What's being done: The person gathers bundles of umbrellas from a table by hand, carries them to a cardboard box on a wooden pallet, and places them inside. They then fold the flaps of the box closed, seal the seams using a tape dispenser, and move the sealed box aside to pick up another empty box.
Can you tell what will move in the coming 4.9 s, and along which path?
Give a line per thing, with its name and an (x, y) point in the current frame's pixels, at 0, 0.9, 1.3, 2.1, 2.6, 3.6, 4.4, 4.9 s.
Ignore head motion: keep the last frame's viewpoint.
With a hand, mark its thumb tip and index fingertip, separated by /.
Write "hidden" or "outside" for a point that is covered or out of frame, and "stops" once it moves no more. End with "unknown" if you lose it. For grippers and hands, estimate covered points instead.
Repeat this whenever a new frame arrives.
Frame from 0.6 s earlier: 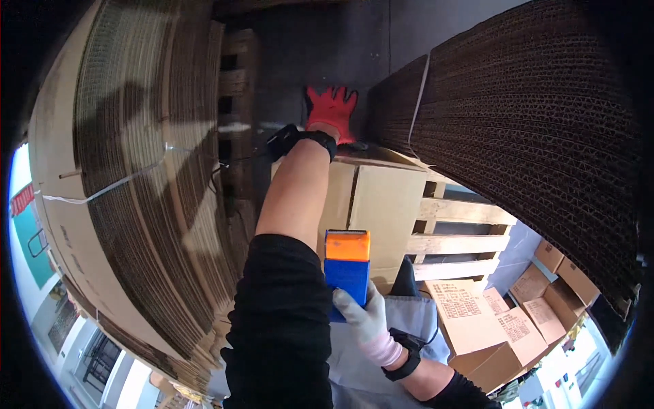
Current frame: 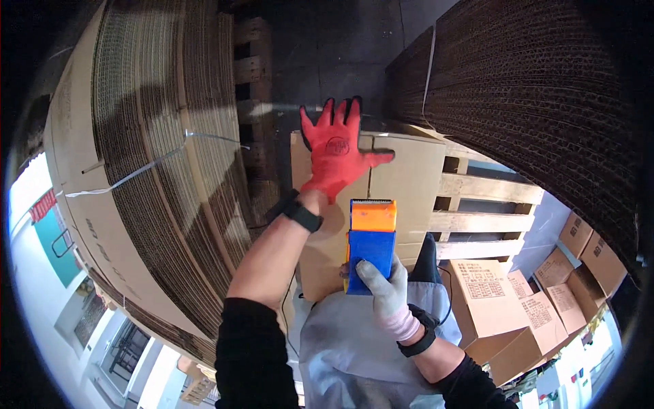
blue and orange tape dispenser: (372, 243) (356, 241) (355, 247) (345, 323) (345, 317) (333, 300) (399, 312) (407, 396)
sealed cardboard box: (368, 204) (368, 204) (368, 204) (368, 204) (368, 204) (343, 228) (338, 197) (313, 165)
left hand: (387, 155)/(357, 101) (403, 112)/(382, 99) (401, 141)/(390, 112) (388, 273)/(395, 237) (363, 305)/(377, 274) (355, 300)/(359, 275) (346, 294)/(346, 282) (411, 346)/(401, 325)
right hand: (359, 262)/(357, 251) (349, 251)/(352, 248) (349, 255)/(350, 252) (340, 332)/(344, 324) (341, 323)/(347, 312) (335, 293)/(335, 295) (397, 310)/(391, 308) (404, 397)/(405, 393)

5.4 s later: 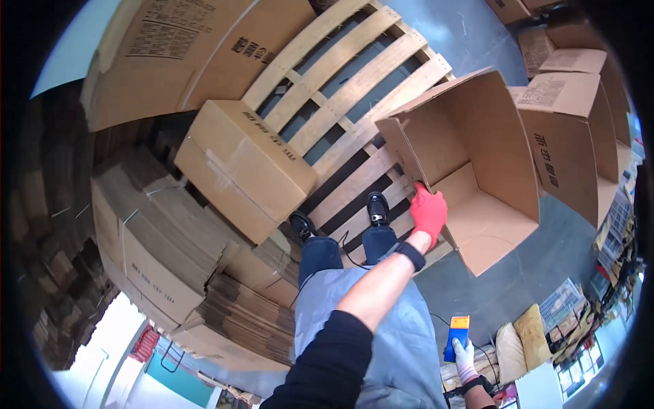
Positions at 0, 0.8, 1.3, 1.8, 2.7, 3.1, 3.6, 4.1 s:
blue and orange tape dispenser: (457, 336) (466, 301) (446, 315) (467, 315) (498, 285) (534, 283) (604, 143) hidden
open empty cardboard box: (465, 169) (176, 210) (268, 158) (317, 93) (279, 94) (282, 85) stops
left hand: (430, 199)/(412, 187) (162, 274)/(159, 266) (233, 252)/(233, 248) (276, 148)/(272, 147) (268, 151)/(261, 161) (286, 258)/(269, 260) (400, 227)/(399, 237) (453, 119)/(460, 130)
right hand: (452, 338)/(454, 335) (461, 306)/(466, 300) (440, 322)/(447, 315) (459, 320)/(466, 315) (496, 289)/(498, 286) (532, 285)/(528, 284) (614, 164)/(606, 173) unknown

